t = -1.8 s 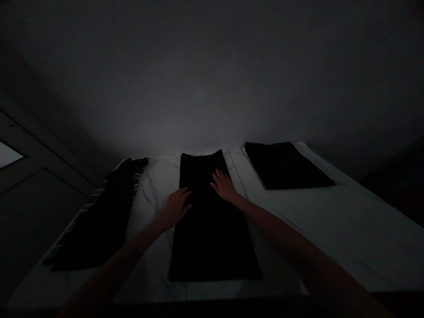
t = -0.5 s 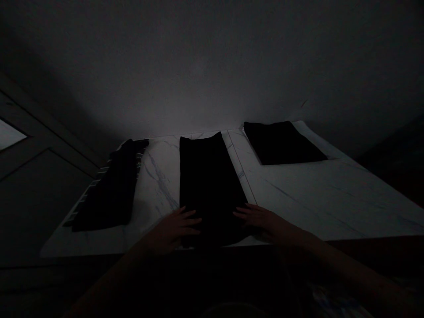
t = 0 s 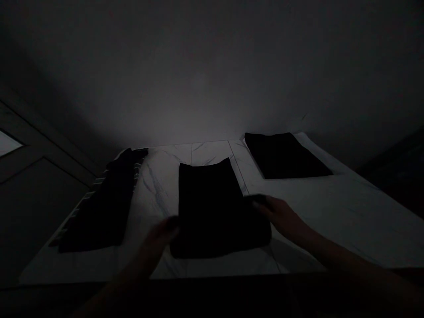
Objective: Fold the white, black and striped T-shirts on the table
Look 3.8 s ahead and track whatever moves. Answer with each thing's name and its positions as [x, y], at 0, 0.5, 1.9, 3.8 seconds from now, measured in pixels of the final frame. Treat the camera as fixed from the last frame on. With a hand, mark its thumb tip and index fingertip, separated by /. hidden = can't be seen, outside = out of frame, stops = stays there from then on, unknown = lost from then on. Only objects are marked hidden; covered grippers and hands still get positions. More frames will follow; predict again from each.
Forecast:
folded black T-shirt: [213, 212] [209, 191] [208, 187] [287, 154]
left hand: [176, 227]/[180, 222] [184, 171]/[182, 166] [206, 206]/[207, 190] [265, 161]/[257, 150]
right hand: [249, 202]/[242, 204] [225, 163]/[226, 162] [217, 201]/[217, 185] [305, 152]/[302, 153]

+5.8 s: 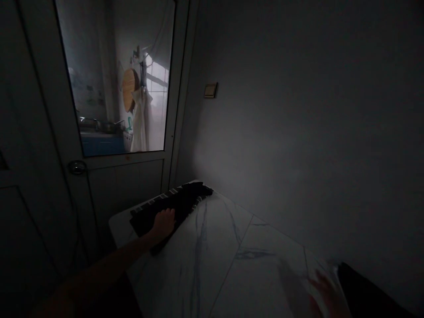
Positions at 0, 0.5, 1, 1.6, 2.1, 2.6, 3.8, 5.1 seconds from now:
black short-sleeved T-shirt: [170, 214] [178, 222] outside outside outside outside outside outside
left hand: [178, 218]/[175, 218] [212, 225]/[209, 221] outside [228, 256]/[229, 253] [288, 281]/[285, 264] [270, 236]/[265, 233] [290, 255]/[286, 252] [262, 235]/[266, 235]
right hand: [298, 298]/[286, 274] [272, 306]/[264, 297] [262, 302]/[267, 285] [243, 263]/[237, 258] [350, 283]/[332, 270] [398, 299]/[386, 286] [311, 276]/[295, 262] [327, 271]/[327, 266]

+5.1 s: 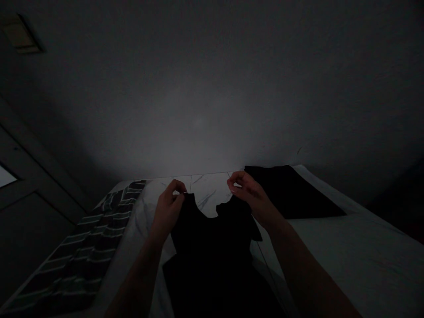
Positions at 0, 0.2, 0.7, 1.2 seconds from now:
left hand: [185, 197]/[188, 195] [208, 210]/[206, 202] [206, 206]/[207, 204] [183, 212]/[180, 205]
right hand: [228, 189]/[228, 185] [229, 193]/[232, 188] [221, 204]/[219, 195] [247, 176]/[244, 176]

